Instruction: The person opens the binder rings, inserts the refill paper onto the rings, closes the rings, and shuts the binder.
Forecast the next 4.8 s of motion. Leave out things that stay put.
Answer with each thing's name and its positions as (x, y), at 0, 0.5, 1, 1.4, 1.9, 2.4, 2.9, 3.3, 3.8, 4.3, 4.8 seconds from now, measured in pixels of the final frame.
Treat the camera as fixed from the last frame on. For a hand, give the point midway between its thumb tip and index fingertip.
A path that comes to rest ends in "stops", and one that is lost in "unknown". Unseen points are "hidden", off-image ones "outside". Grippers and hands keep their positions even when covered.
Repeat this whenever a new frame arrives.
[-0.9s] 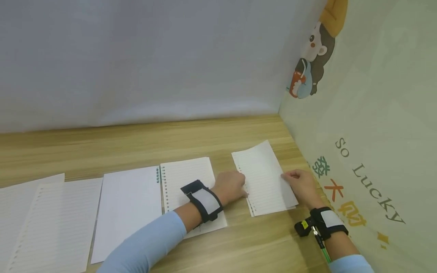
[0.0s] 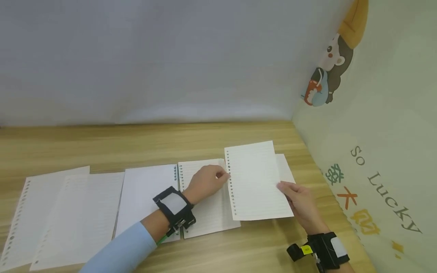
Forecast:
lined refill sheet with punched holes: (257, 181) (225, 191) (211, 194) (210, 195) stops
left hand: (225, 174) (193, 186) (179, 192) (177, 183) (180, 180) (181, 179) (180, 180) (183, 194) (185, 215) stops
right hand: (272, 180) (243, 187) (228, 189) (227, 190) (227, 190) (229, 192) (229, 192) (229, 194) (229, 194) (216, 198) (185, 220)

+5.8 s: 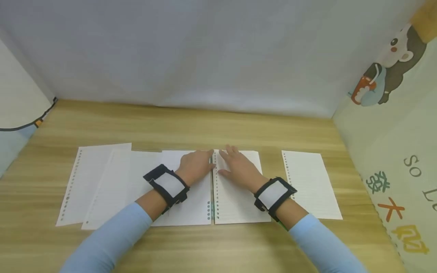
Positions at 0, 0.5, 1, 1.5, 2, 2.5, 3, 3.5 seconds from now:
left hand: (212, 157) (213, 159) (237, 159) (275, 175) (277, 182) (279, 184) (286, 175) (279, 168)
right hand: (217, 159) (215, 161) (266, 156) (314, 173) (318, 177) (315, 176) (314, 176) (312, 180)

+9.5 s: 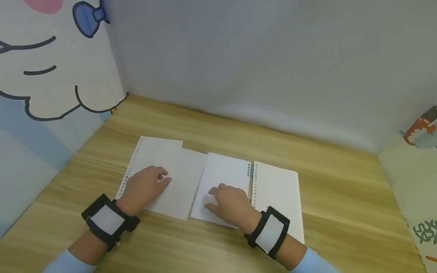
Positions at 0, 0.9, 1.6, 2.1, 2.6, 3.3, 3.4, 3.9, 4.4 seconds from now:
lined refill sheet with punched holes: (173, 181) (172, 180) (175, 173) (208, 179) (255, 196) (272, 199) stops
left hand: (169, 175) (156, 168) (165, 158) (189, 162) (231, 177) (248, 177) (248, 177) (250, 181) (250, 184)
right hand: (206, 195) (189, 192) (199, 179) (229, 180) (277, 192) (290, 197) stops

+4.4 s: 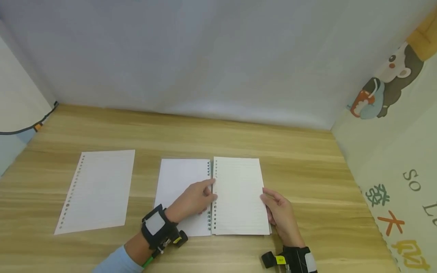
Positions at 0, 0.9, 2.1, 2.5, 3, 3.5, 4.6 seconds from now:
left hand: (213, 185) (216, 193) (215, 198) (209, 171) (213, 165) (214, 166) (128, 179)
right hand: (257, 190) (264, 190) (225, 211) (224, 183) (216, 166) (216, 167) (165, 182)

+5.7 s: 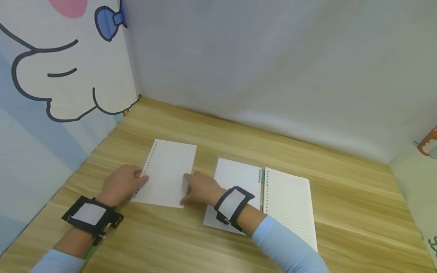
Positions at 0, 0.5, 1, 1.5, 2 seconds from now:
lined refill sheet with punched holes: (166, 173) (166, 173) (170, 166) (183, 170) (201, 171)
left hand: (146, 176) (147, 167) (155, 151) (171, 153) (181, 157)
right hand: (182, 189) (182, 189) (189, 170) (204, 164) (224, 163)

